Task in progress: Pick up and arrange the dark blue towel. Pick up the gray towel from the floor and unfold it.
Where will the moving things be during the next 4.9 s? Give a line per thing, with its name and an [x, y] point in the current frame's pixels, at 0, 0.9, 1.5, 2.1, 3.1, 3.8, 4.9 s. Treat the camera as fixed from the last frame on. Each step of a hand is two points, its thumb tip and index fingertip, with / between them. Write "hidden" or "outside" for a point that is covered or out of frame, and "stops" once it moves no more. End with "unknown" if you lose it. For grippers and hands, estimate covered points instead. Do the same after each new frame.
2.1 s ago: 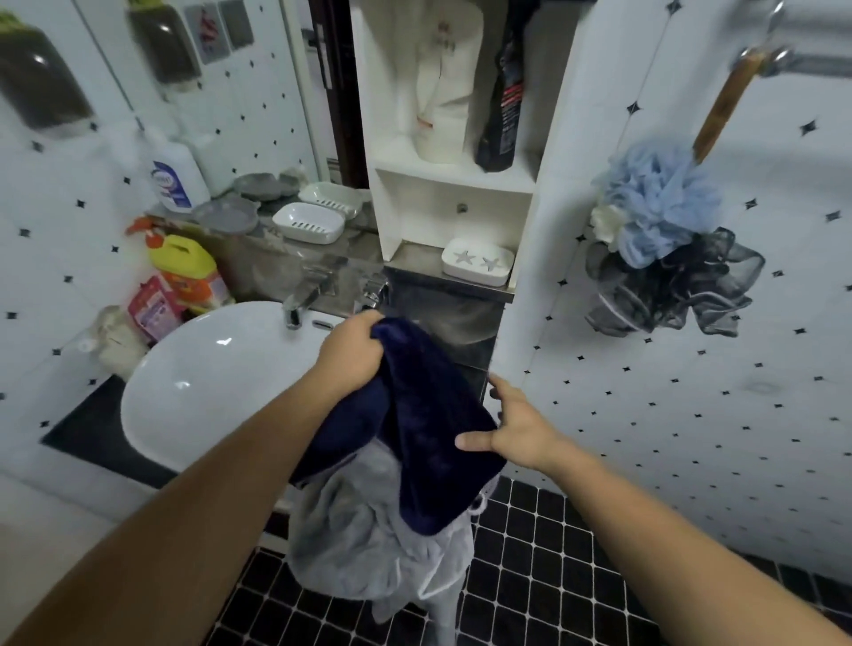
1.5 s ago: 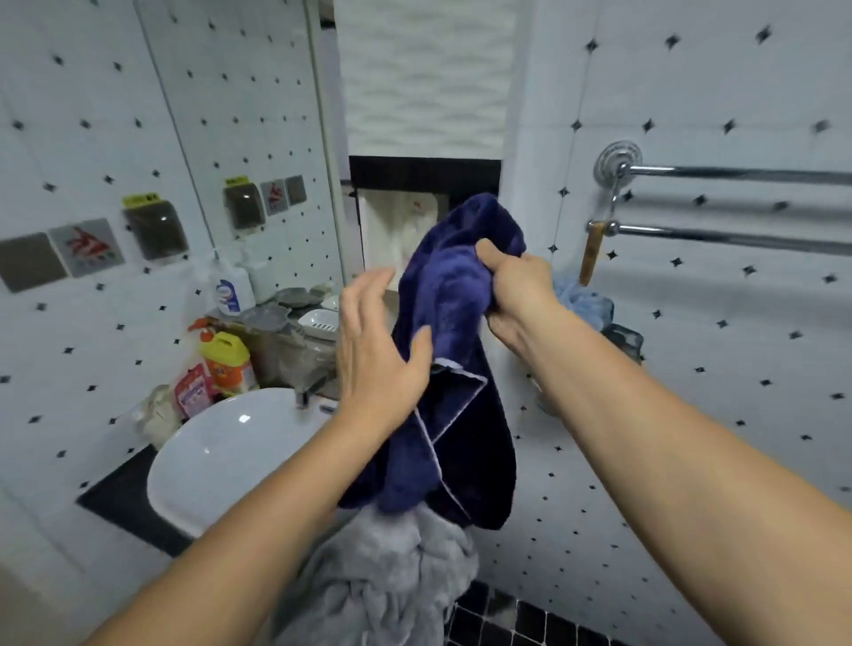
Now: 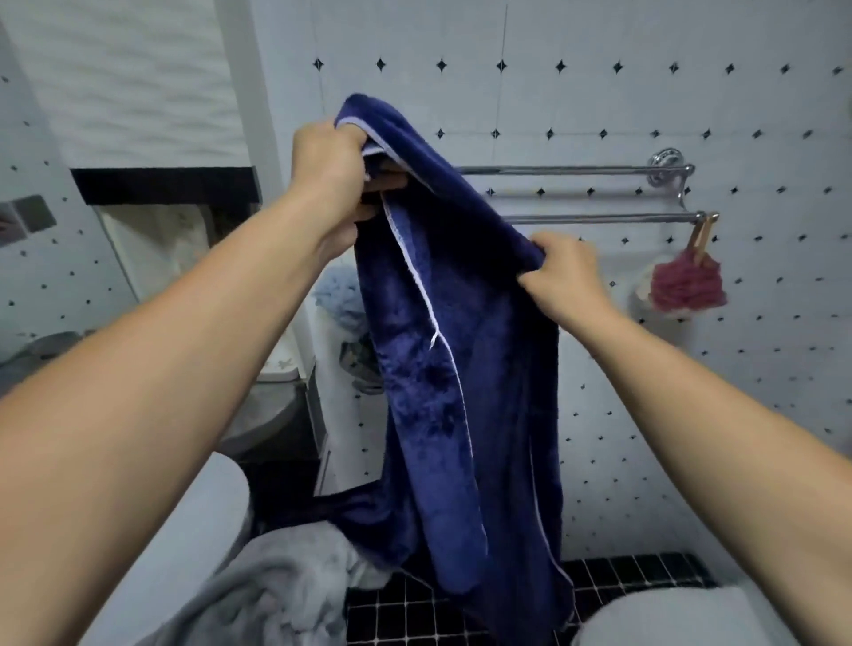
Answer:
dark blue towel: [466, 373] [415, 477] [402, 455] [344, 424] [207, 554] [203, 567] [203, 567]
gray towel: [273, 593] [273, 593] [273, 593] [273, 593] [273, 593] [273, 593] [422, 601]
left hand: [354, 149]/[385, 133] [391, 374]/[387, 357] [335, 354]/[334, 352] [270, 340]/[263, 328] [158, 534]/[141, 535] outside/[399, 634] [447, 623]/[448, 617]
right hand: [534, 275]/[536, 274] [423, 341]/[420, 342] [473, 324]/[463, 328] [253, 264]/[235, 228] [266, 495]/[260, 467] outside [439, 624]/[453, 591]

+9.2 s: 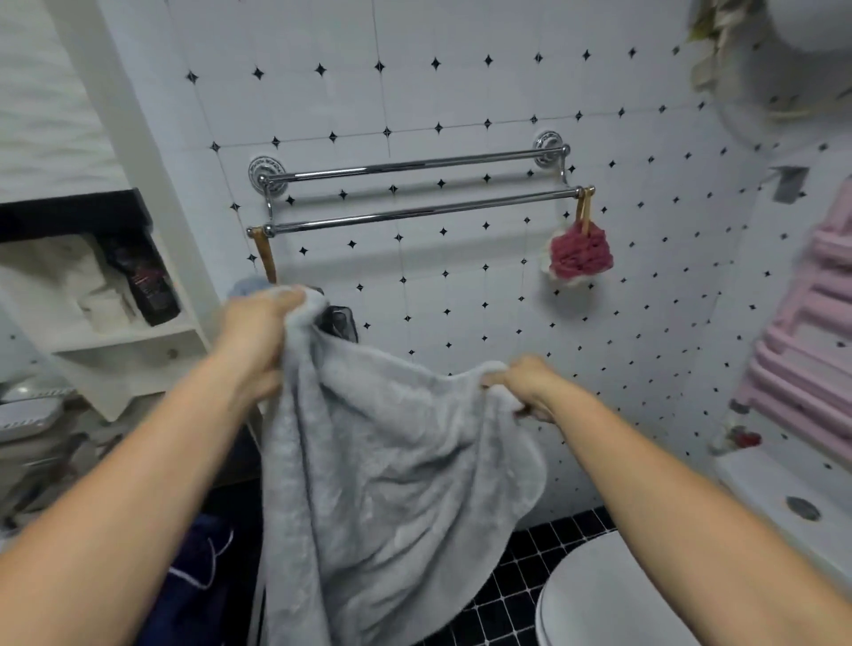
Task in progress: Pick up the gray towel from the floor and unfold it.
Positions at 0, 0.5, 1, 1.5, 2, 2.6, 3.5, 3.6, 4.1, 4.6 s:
gray towel: [393, 486] [410, 491] [449, 483] [416, 529] [388, 559] [369, 548] [350, 562] [355, 564] [345, 534] [358, 510]
left hand: [309, 295]/[314, 292] [401, 365]/[407, 362] [416, 365]/[417, 365] [378, 373]/[388, 384] [353, 419]/[380, 428] [336, 422]/[358, 441] [345, 472]/[358, 442] [343, 463]/[357, 450] [258, 384]/[277, 386] [216, 405]/[231, 399]
right hand: [480, 386]/[495, 388] [424, 391]/[423, 356] [466, 373]/[465, 359] [400, 404]/[378, 381] [344, 462]/[338, 418] [361, 440]/[364, 421] [341, 452]/[345, 421] [336, 448]/[334, 423] [430, 532]/[460, 523] [457, 386]/[459, 371]

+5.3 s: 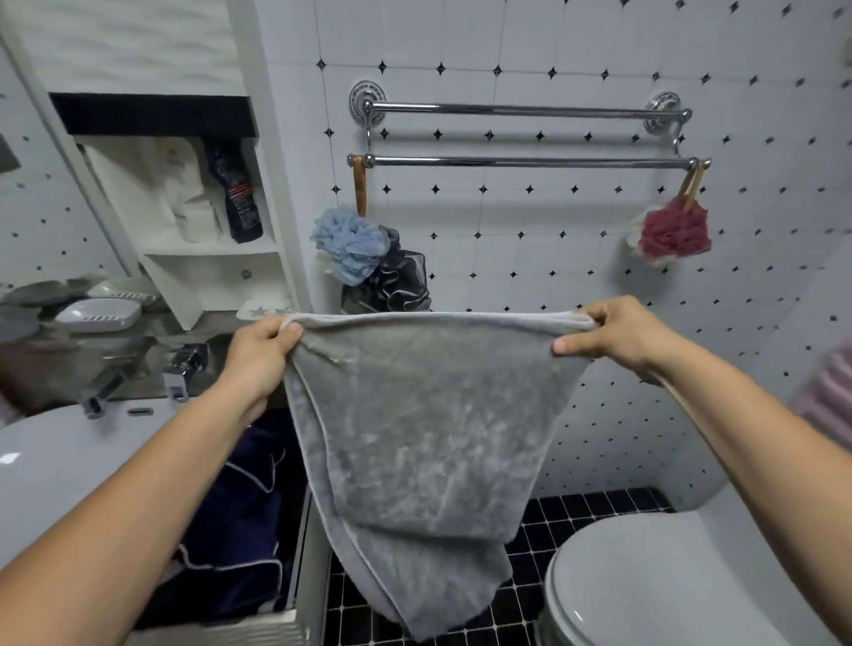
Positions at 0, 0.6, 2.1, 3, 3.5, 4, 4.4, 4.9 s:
gray towel: [426, 459] [426, 478] [609, 369] [526, 347] [522, 355] [509, 366] [522, 342] [521, 255]
left hand: [297, 324]/[312, 323] [299, 346]/[313, 348] [612, 305]/[611, 294] [446, 333]/[460, 320] [437, 298]/[438, 291] [415, 271]/[415, 260] [440, 247]/[438, 253] [440, 177]/[446, 171]
right hand: [550, 352]/[561, 338] [548, 408]/[556, 398] [627, 249]/[632, 254] [618, 232]/[615, 235] [620, 252]/[622, 247] [609, 284]/[623, 279] [612, 274]/[608, 267] [589, 187]/[592, 185]

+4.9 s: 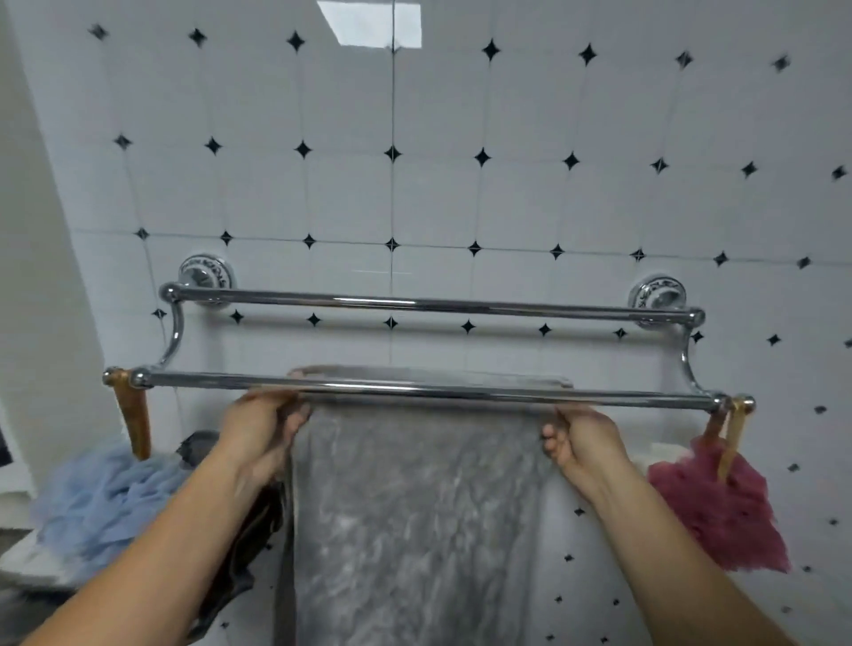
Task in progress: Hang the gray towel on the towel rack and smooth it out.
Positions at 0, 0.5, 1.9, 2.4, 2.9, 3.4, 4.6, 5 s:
gray towel: [419, 519] [427, 413] [420, 420] [430, 434] [427, 437] [430, 466] [423, 458] [430, 452]
left hand: [299, 380]/[304, 374] [314, 299]/[305, 268] [312, 317]/[314, 342] [324, 480]/[320, 511] [305, 640]/outside outside [259, 334]/[263, 316] [277, 335]/[281, 325]
right hand: [547, 397]/[550, 395] [583, 298]/[583, 300] [562, 355]/[562, 374] [545, 503]/[539, 527] outside outside [567, 295]/[557, 300] [564, 290]/[555, 297]

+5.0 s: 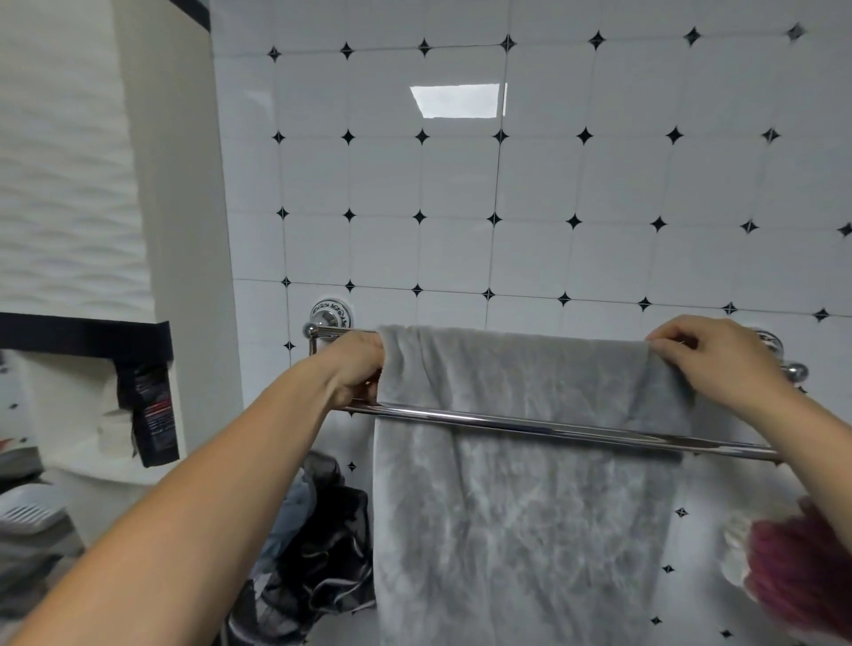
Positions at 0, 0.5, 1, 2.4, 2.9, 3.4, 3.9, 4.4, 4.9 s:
gray towel: [526, 490] [522, 492] [510, 487] [504, 491] [524, 489] [511, 492] stops
left hand: [390, 373]/[399, 365] [383, 346]/[382, 339] [388, 333]/[383, 333] [387, 338]/[375, 340] [395, 397]/[385, 386] [390, 317]/[382, 324] [398, 325]/[370, 316] [399, 349]/[375, 311] [383, 337]/[378, 316]
right hand: [655, 344]/[646, 350] [687, 345]/[688, 357] [663, 395]/[685, 402] [705, 368]/[725, 394] [707, 433]/[749, 425] [671, 378]/[689, 354] [673, 356]/[677, 356] [693, 371]/[701, 340] [693, 390]/[697, 380]

